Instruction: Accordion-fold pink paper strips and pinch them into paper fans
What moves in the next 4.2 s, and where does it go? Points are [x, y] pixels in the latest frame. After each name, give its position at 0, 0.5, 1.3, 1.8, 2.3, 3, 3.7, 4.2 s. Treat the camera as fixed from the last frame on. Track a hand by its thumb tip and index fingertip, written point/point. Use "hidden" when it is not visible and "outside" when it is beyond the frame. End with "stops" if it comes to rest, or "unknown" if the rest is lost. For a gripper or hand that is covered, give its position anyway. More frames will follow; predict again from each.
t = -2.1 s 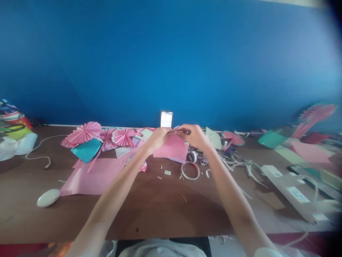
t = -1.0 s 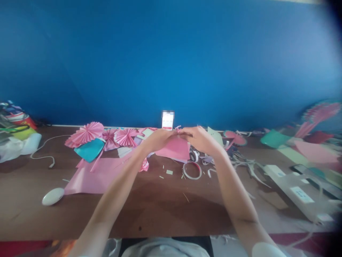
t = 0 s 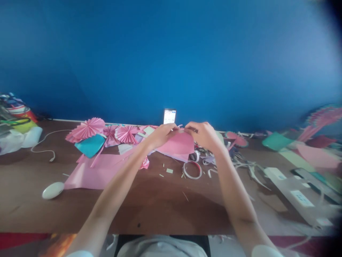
left hand: [179, 130]/[180, 133] [177, 131]/[178, 135] [176, 133]/[176, 136] [179, 134]/[180, 135] [178, 132]/[178, 133] [172, 134]/[179, 134] [167, 127]/[171, 126] [177, 137]/[176, 139]
right hand: [187, 130]/[184, 132] [184, 132]/[184, 133] [188, 132]/[184, 135] [182, 134]/[179, 134] [185, 133]/[182, 134] [182, 135]/[180, 136] [190, 134]/[187, 137] [183, 136]/[182, 139]

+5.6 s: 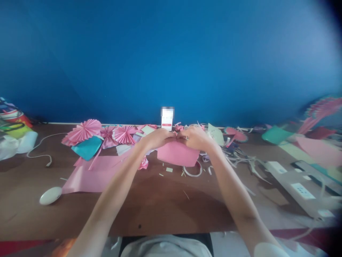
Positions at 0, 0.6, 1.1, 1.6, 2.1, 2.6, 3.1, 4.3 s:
pink paper strip: [177, 152] [178, 147] [175, 147] [178, 150] [175, 151] [174, 150] [170, 143] [178, 144]
left hand: [176, 138]/[178, 141] [174, 135]/[173, 138] [173, 135]/[173, 139] [172, 134]/[172, 140] [171, 136]/[172, 139] [167, 134]/[169, 132] [158, 130]/[159, 126] [178, 128]/[171, 133]
right hand: [181, 137]/[177, 140] [180, 135]/[180, 133] [175, 136]/[177, 135] [177, 135]/[174, 136] [174, 137]/[172, 139] [180, 134]/[178, 139] [186, 132]/[181, 134] [181, 126]/[178, 120]

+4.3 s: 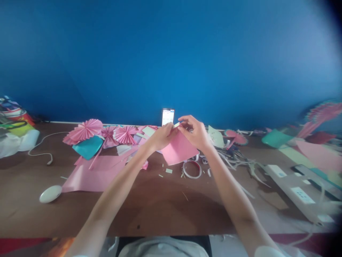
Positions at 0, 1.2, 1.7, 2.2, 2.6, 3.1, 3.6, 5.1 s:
left hand: [178, 130]/[171, 134] [177, 127]/[183, 126] [178, 127]/[182, 127] [177, 129]/[178, 133] [175, 130]/[179, 133] [179, 130]/[176, 137] [176, 132]/[175, 137] [173, 135]/[174, 139]
right hand: [181, 128]/[179, 121] [181, 126]/[178, 124] [183, 124]/[180, 126] [182, 125]/[180, 128] [183, 125]/[181, 128] [181, 126]/[179, 128] [184, 125]/[182, 127] [179, 132]/[178, 135]

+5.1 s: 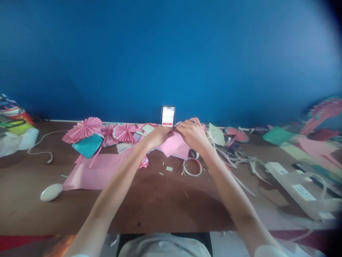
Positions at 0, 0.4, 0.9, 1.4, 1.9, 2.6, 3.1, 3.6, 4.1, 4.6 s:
left hand: [174, 132]/[174, 136] [172, 131]/[174, 136] [170, 133]/[166, 138] [172, 132]/[170, 138] [171, 137]/[173, 139] [165, 140]/[170, 140] [171, 136]/[171, 140] [173, 136]/[172, 140] [165, 138]/[169, 135] unknown
right hand: [180, 130]/[178, 133] [182, 128]/[179, 130] [190, 126]/[184, 128] [186, 127]/[182, 129] [185, 128]/[182, 131] [186, 127]/[182, 130] [184, 127]/[182, 131] [176, 133]/[174, 136] [185, 130]/[178, 132] [189, 130]/[182, 133]

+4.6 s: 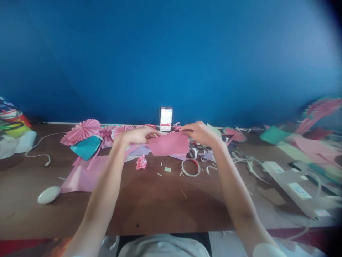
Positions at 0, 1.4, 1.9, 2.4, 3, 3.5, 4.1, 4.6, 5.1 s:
pink paper strip: [169, 144] [174, 144] [175, 141] stops
right hand: [186, 131]/[179, 134] [185, 125]/[179, 125] [183, 123]/[179, 120] [181, 125]/[176, 123] [180, 126]/[178, 128] [181, 127]/[178, 129] [181, 127]/[179, 130] [183, 125]/[181, 129] [177, 130]/[175, 131]

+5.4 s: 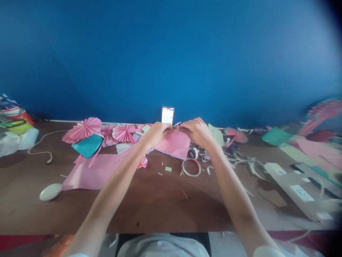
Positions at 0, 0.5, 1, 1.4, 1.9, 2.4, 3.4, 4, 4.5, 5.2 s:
pink paper strip: [175, 140] [173, 143] [174, 138] [173, 141] [171, 143] [173, 135] [174, 133] [178, 142] [181, 136] [177, 141]
left hand: [175, 130]/[175, 134] [176, 131]/[175, 134] [174, 132]/[173, 135] [173, 133]/[174, 136] [170, 131]/[171, 135] [169, 133]/[169, 137] [163, 133]/[168, 131] [169, 134]/[172, 134] [177, 133]/[177, 133] [179, 131]/[177, 134]
right hand: [181, 129]/[178, 131] [177, 132]/[175, 133] [179, 131]/[177, 132] [178, 132]/[175, 133] [176, 132]/[174, 134] [178, 131]/[177, 133] [183, 128]/[180, 131] [180, 129]/[178, 130] [180, 126]/[181, 124] [183, 129]/[177, 125]

